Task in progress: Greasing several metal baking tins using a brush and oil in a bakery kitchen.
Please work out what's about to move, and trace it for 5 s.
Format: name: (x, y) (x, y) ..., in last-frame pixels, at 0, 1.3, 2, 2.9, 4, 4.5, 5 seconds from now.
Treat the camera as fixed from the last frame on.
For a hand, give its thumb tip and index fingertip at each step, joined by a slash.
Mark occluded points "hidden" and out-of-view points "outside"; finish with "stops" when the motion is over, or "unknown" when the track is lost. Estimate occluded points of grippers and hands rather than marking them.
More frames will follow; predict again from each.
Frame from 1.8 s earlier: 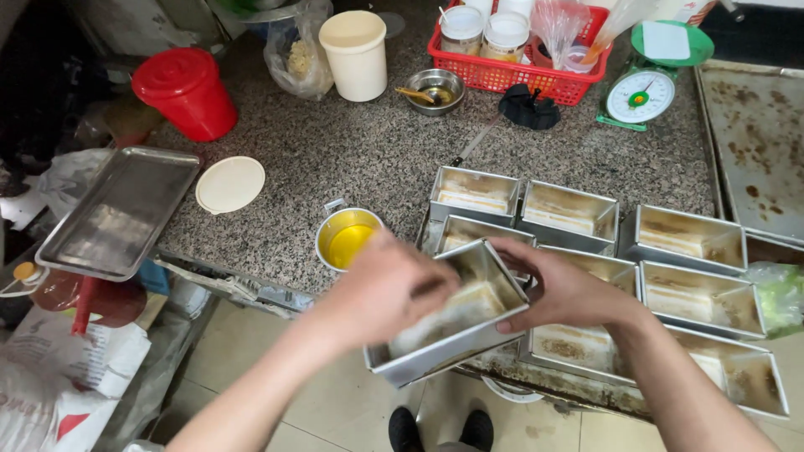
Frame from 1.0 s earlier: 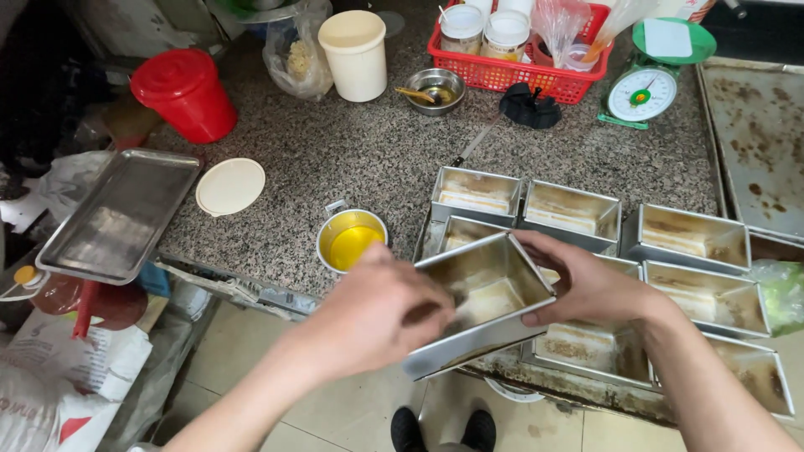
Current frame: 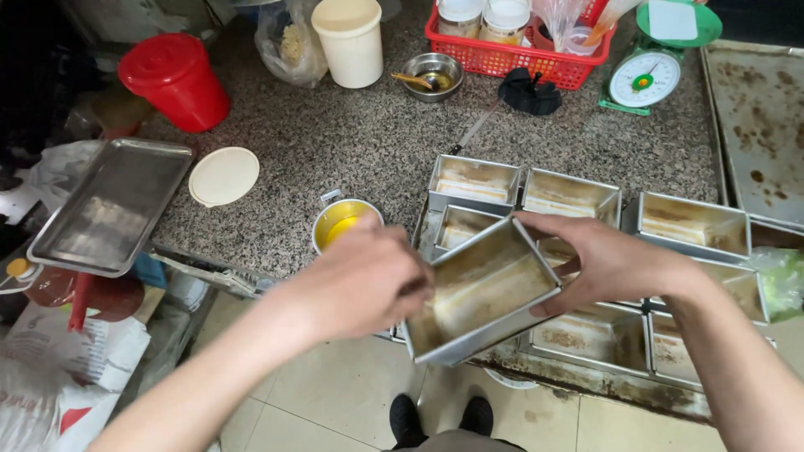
rectangular metal loaf tin: (482, 291) (466, 290) (451, 308) (453, 322) (457, 325) (471, 312) (479, 305)
wooden-handled pastry brush: (412, 286) (402, 248) (414, 235) (450, 269) (453, 259) (425, 295) (420, 309)
left hand: (432, 305)/(419, 297) (435, 258)/(430, 251) (456, 231)/(457, 232) (479, 275)/(478, 278) (474, 271)/(476, 270) (439, 313)/(428, 310) (426, 323)/(412, 328)
right hand: (546, 317)/(512, 220) (535, 305)/(500, 218) (518, 317)/(485, 233) (520, 327)/(479, 244) (527, 329)/(477, 241) (529, 329)/(497, 233) (530, 328)/(506, 229)

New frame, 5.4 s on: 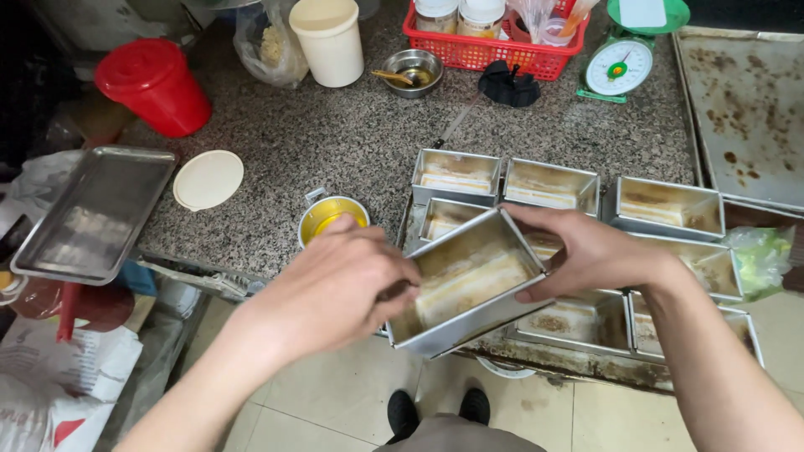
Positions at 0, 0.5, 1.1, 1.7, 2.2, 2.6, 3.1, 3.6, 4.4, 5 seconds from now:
rectangular metal loaf tin: (470, 282) (457, 292) (462, 283) (453, 296) (429, 314) (428, 277) (431, 293) stops
rectangular metal loaf tin: (450, 217) (450, 217) (450, 217) (450, 217) (450, 217) (450, 217) (450, 217) (450, 217) (458, 207) (458, 171)
wooden-handled pastry brush: (394, 290) (420, 314) (398, 279) (381, 241) (432, 274) (286, 231) (275, 297) (290, 283) (291, 270) (323, 213)
left hand: (411, 300)/(406, 292) (420, 329)/(407, 326) (423, 297)/(421, 289) (413, 239)/(420, 238) (445, 282)/(444, 293) (296, 227)/(303, 219) (278, 296)/(286, 292) (290, 285)/(298, 276) (288, 274)/(290, 268) (328, 209)/(316, 224)
right hand: (532, 301)/(491, 214) (514, 311)/(473, 216) (519, 303)/(492, 213) (519, 305)/(489, 223) (496, 316)/(457, 231) (458, 328)/(484, 242) (476, 342)/(468, 264) (462, 330)/(464, 252) (489, 252)/(492, 190) (478, 228)/(535, 177)

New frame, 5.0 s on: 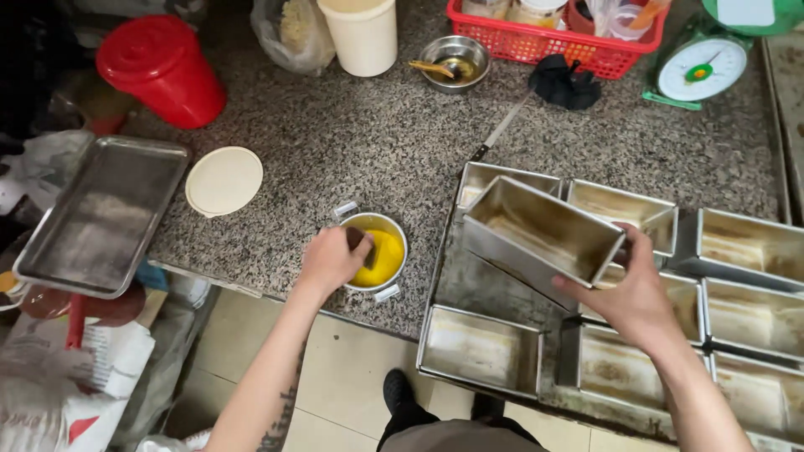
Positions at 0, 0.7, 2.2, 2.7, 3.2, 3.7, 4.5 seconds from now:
rectangular metal loaf tin: (543, 236) (509, 227) (446, 234) (454, 239) (457, 229) (447, 221) (456, 210)
wooden-handled pastry brush: (361, 245) (342, 236) (474, 268) (475, 269) (473, 268) (444, 252) (404, 216)
left hand: (366, 241)/(352, 256) (349, 244)/(356, 237) (488, 267)/(482, 267) (485, 275)/(481, 269) (491, 266)/(486, 269) (464, 273)/(461, 276) (417, 208)/(419, 200)
right hand: (551, 289)/(621, 226) (513, 273)/(581, 215) (461, 292)/(516, 212) (473, 280)/(530, 213) (480, 260)/(547, 204) (471, 273)/(536, 200) (468, 273)/(543, 199)

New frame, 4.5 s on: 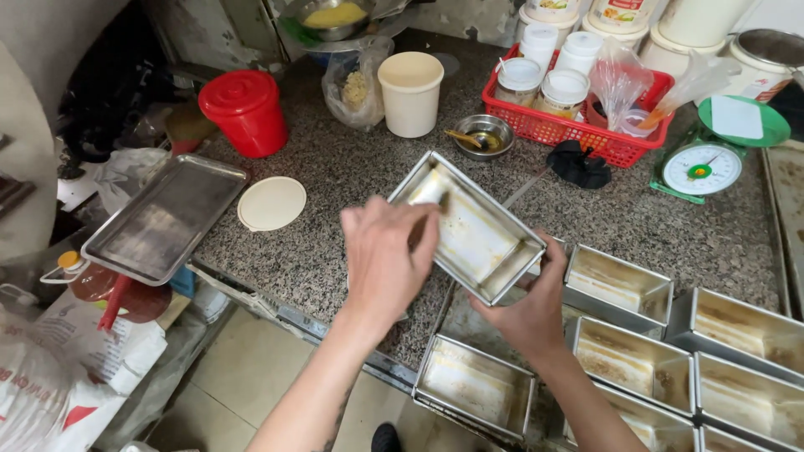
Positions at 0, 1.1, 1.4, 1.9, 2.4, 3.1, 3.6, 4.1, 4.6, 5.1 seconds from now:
rectangular metal loaf tin: (466, 227) (469, 227) (468, 242) (474, 263) (467, 265) (470, 256) (463, 248) (478, 241) (473, 257) (486, 257)
wooden-handled pastry brush: (425, 223) (465, 261) (431, 263) (424, 259) (447, 257) (433, 240) (461, 269) (458, 264) (456, 241) (435, 233)
left hand: (436, 216)/(438, 214) (483, 257)/(486, 258) (455, 253)/(458, 253) (438, 245)/(440, 248) (455, 246)/(457, 245) (438, 229)/(431, 237) (462, 268)/(460, 266) (467, 268)/(464, 257) (446, 259)/(450, 254) (436, 264)/(437, 250)
right hand: (469, 295)/(538, 236) (477, 293)/(549, 233) (489, 302)/(540, 229) (491, 320)/(524, 220) (492, 328)/(511, 215) (504, 317)/(509, 208) (503, 290)/(491, 213) (516, 285)/(511, 207) (511, 318)/(508, 214) (528, 326)/(538, 208)

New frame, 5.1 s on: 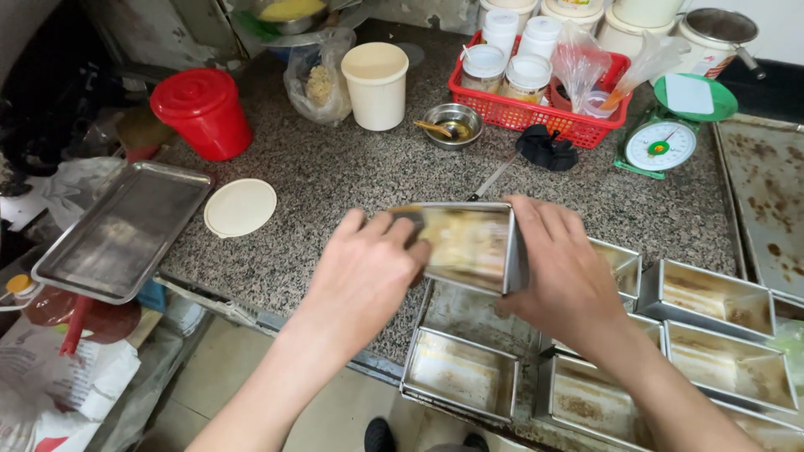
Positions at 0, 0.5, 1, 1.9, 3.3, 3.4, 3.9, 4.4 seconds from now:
rectangular metal loaf tin: (462, 246) (464, 201) (502, 158) (533, 167) (552, 176) (547, 173) (532, 188) (542, 210)
wooden-handled pastry brush: (410, 226) (461, 236) (547, 249) (549, 252) (568, 319) (583, 257) (592, 304) (335, 255)
left hand: (413, 257)/(413, 243) (471, 250)/(471, 218) (546, 276)/(558, 257) (533, 275)/(552, 256) (585, 323)/(592, 320) (590, 264)/(597, 249) (587, 344)/(607, 324) (340, 248)/(345, 253)
right hand: (506, 311)/(510, 195) (476, 254)/(539, 185) (512, 226)/(593, 220) (563, 234)/(624, 230) (560, 241)/(641, 231) (588, 247)/(639, 235) (564, 244)/(613, 236) (540, 266)/(608, 227)

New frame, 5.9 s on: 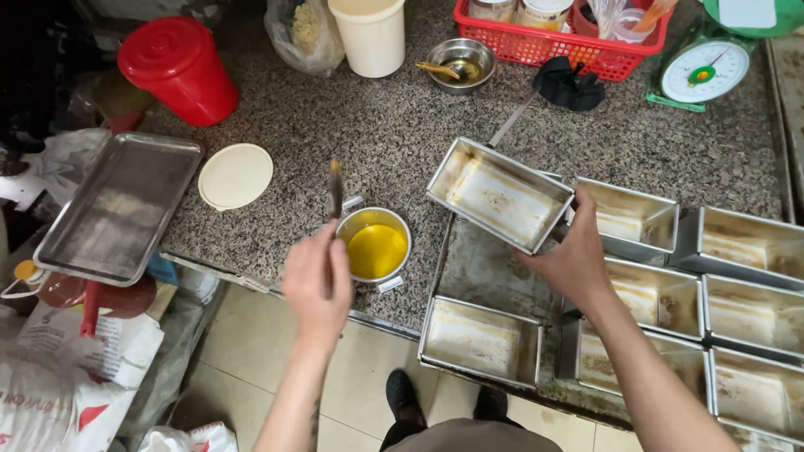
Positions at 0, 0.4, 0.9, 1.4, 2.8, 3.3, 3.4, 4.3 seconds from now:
rectangular metal loaf tin: (500, 196) (490, 204) (442, 197) (447, 189) (471, 180) stops
wooden-handled pastry brush: (334, 220) (373, 253) (462, 295) (484, 279) (442, 265) (416, 244) (417, 241) (438, 234)
left hand: (337, 242)/(339, 225) (376, 269)/(382, 244) (469, 299)/(468, 288) (469, 308)/(478, 305) (424, 285)/(450, 273) (402, 255)/(421, 249) (406, 256)/(428, 247) (423, 249)/(419, 241)
right hand: (513, 250)/(570, 190) (519, 249)/(544, 176) (489, 261)/(504, 183) (495, 250)/(516, 171) (514, 242)/(552, 171) (519, 236)/(567, 167) (518, 237)/(561, 170) (530, 232)/(554, 173)

